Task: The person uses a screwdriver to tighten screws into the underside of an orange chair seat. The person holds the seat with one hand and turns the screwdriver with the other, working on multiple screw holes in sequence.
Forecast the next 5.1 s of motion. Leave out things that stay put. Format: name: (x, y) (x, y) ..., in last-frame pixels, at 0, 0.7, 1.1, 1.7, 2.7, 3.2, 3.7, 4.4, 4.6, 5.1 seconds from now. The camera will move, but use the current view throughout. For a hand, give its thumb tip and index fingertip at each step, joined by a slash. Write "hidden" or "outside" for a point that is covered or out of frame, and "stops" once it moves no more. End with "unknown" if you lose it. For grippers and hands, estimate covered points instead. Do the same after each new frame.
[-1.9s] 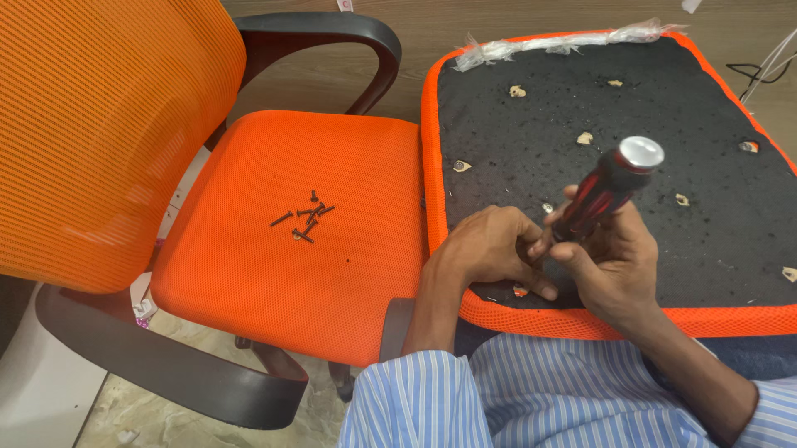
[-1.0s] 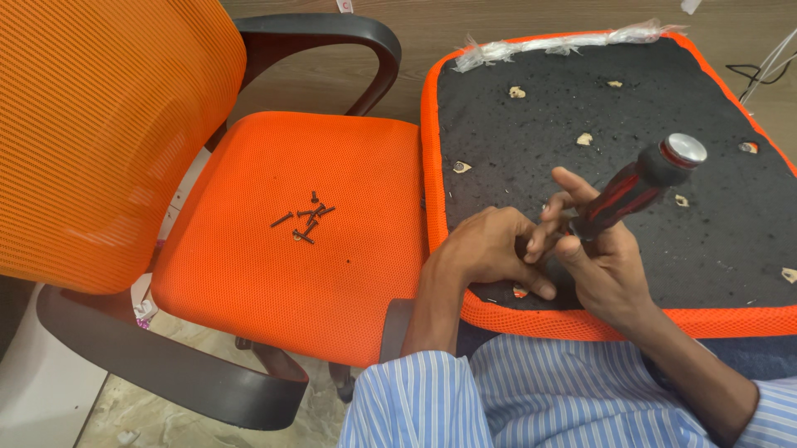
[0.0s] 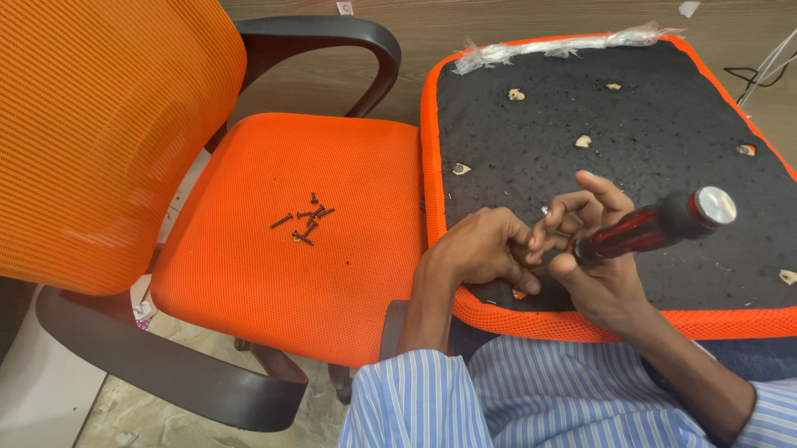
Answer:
red and black screwdriver: (639, 230) (606, 199) (586, 209) (591, 190) (611, 190) (589, 182) (583, 178) (600, 197) (592, 188) (588, 192)
left hand: (532, 290)/(527, 272) (537, 290)/(528, 273) (535, 297)/(519, 273) (538, 294)/(533, 271) (543, 292)/(525, 273) (548, 292)/(537, 268) (547, 280)/(548, 266) (544, 288)/(539, 274) (549, 283)/(548, 266) (546, 294)/(533, 274)
right hand: (553, 267)/(584, 173) (560, 252)/(564, 202) (551, 256)/(567, 215) (565, 241)/(564, 195) (566, 240)/(582, 181) (561, 243)/(596, 191) (566, 239)/(579, 185) (567, 245)/(552, 208) (585, 232)/(571, 193) (572, 240)/(577, 200)

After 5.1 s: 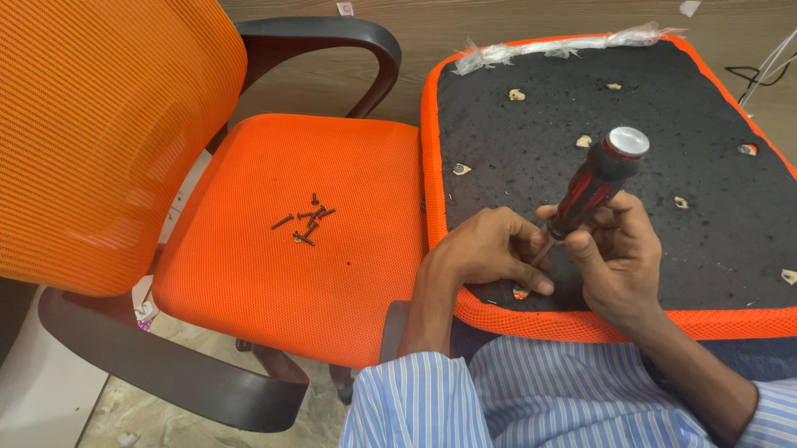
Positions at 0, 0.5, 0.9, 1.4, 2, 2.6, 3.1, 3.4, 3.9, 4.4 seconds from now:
red and black screwdriver: (590, 190) (588, 192) (613, 196) (598, 184) (609, 205) (588, 205) (598, 198) (592, 183) (595, 187) (598, 197)
right hand: (574, 238)/(578, 198) (561, 243)/(567, 207) (562, 246)/(570, 194) (583, 230)/(569, 192) (550, 255)/(567, 194) (555, 255)/(562, 207) (558, 254)/(570, 204) (577, 236)/(570, 196) (575, 236)/(575, 195) (558, 245)/(572, 191)

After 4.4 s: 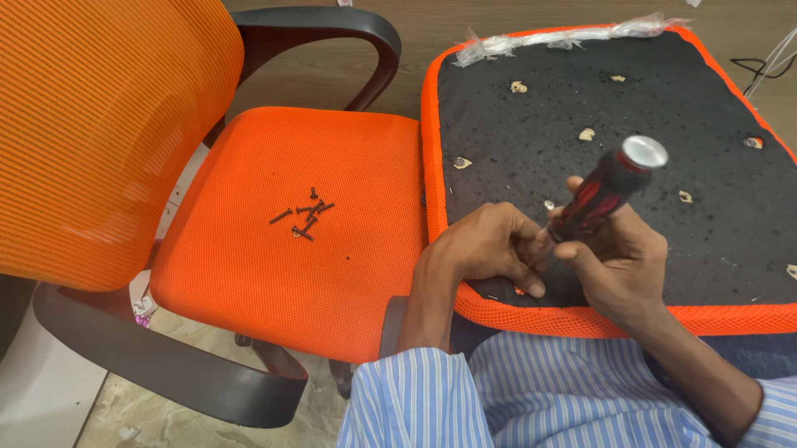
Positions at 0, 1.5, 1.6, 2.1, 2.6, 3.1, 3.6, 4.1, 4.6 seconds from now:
red and black screwdriver: (599, 197) (599, 181) (608, 190) (608, 189) (593, 194) (602, 182) (600, 191) (624, 199) (612, 180)
right hand: (558, 245)/(573, 190) (576, 238)/(574, 197) (563, 247)/(568, 194) (575, 242)/(569, 201) (567, 251)/(580, 213) (583, 229)/(563, 195) (567, 244)/(571, 197) (559, 244)/(572, 194) (589, 225)/(570, 189)

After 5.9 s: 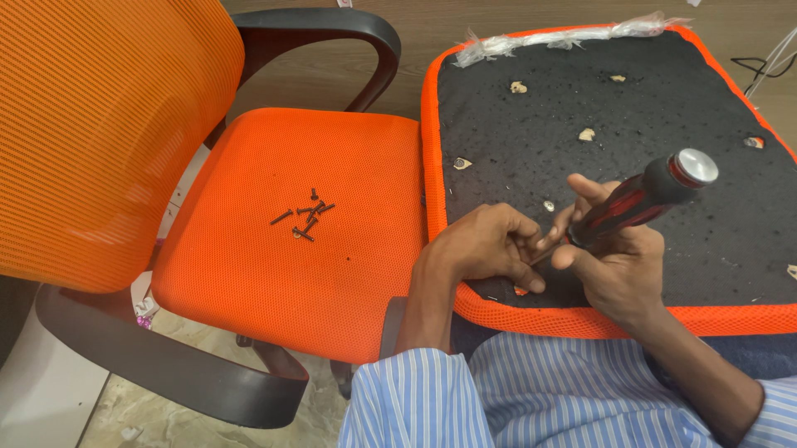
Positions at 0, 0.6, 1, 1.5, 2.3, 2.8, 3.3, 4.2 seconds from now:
red and black screwdriver: (628, 207) (603, 191) (636, 213) (624, 187) (589, 190) (588, 187) (609, 186) (597, 179)
right hand: (554, 264)/(569, 185) (572, 241)/(576, 201) (548, 251)/(559, 196) (573, 239)/(566, 167) (565, 242)/(558, 197) (571, 235)/(566, 207) (561, 241)/(568, 192) (569, 232)/(582, 193)

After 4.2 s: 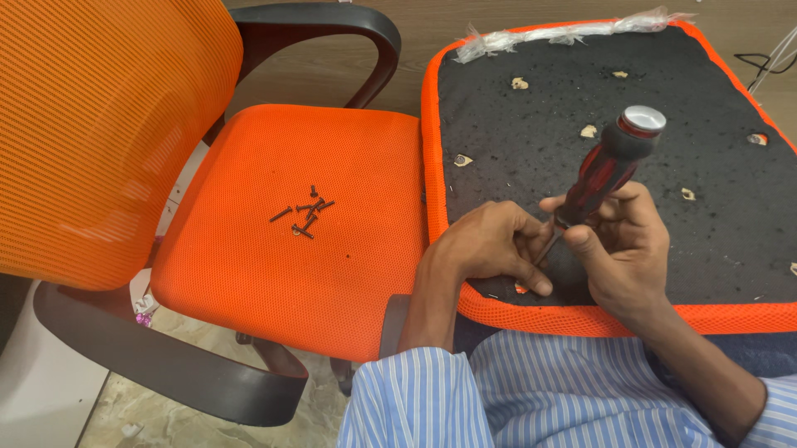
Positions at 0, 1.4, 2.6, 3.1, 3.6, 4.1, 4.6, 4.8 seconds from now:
red and black screwdriver: (600, 175) (598, 176) (618, 193) (616, 187) (596, 188) (606, 178) (623, 183) (600, 178)
left hand: (541, 294)/(526, 270) (538, 289)/(531, 269) (545, 281)/(534, 262) (548, 279)/(533, 266) (546, 284)/(536, 269) stops
right hand: (572, 229)/(584, 190) (583, 224)/(593, 178) (563, 246)/(580, 192) (587, 238)/(580, 186) (579, 233)/(573, 202) (578, 232)/(581, 190) (572, 232)/(586, 175) (572, 232)/(587, 182)

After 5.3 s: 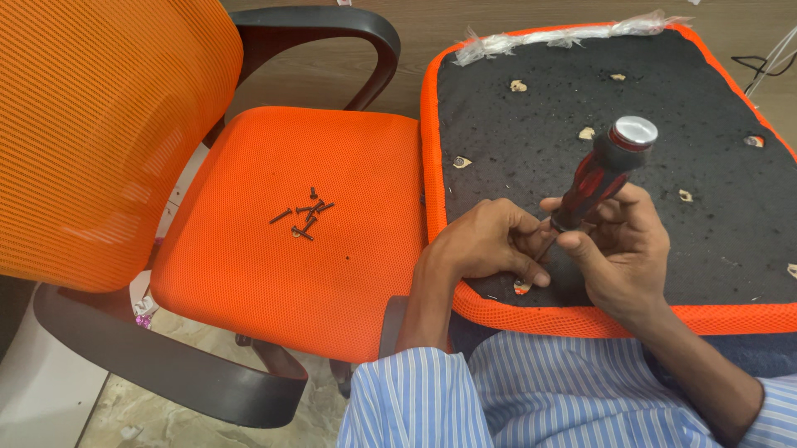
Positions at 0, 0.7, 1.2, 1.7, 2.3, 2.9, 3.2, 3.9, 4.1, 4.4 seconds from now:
left hand: (543, 283)/(524, 264) (545, 284)/(517, 264) (542, 278)/(540, 263) (542, 286)/(531, 264) (539, 286)/(518, 265) (546, 280)/(531, 264) (546, 278)/(542, 264) (545, 274)/(534, 267) (548, 277)/(540, 265) (546, 280)/(531, 266)
right hand: (566, 239)/(584, 187) (563, 239)/(572, 187) (570, 237)/(571, 182) (551, 246)/(557, 216) (568, 237)/(571, 194) (574, 229)/(572, 181) (568, 239)/(570, 184) (556, 238)/(571, 190) (569, 235)/(567, 187) (551, 244)/(563, 204)

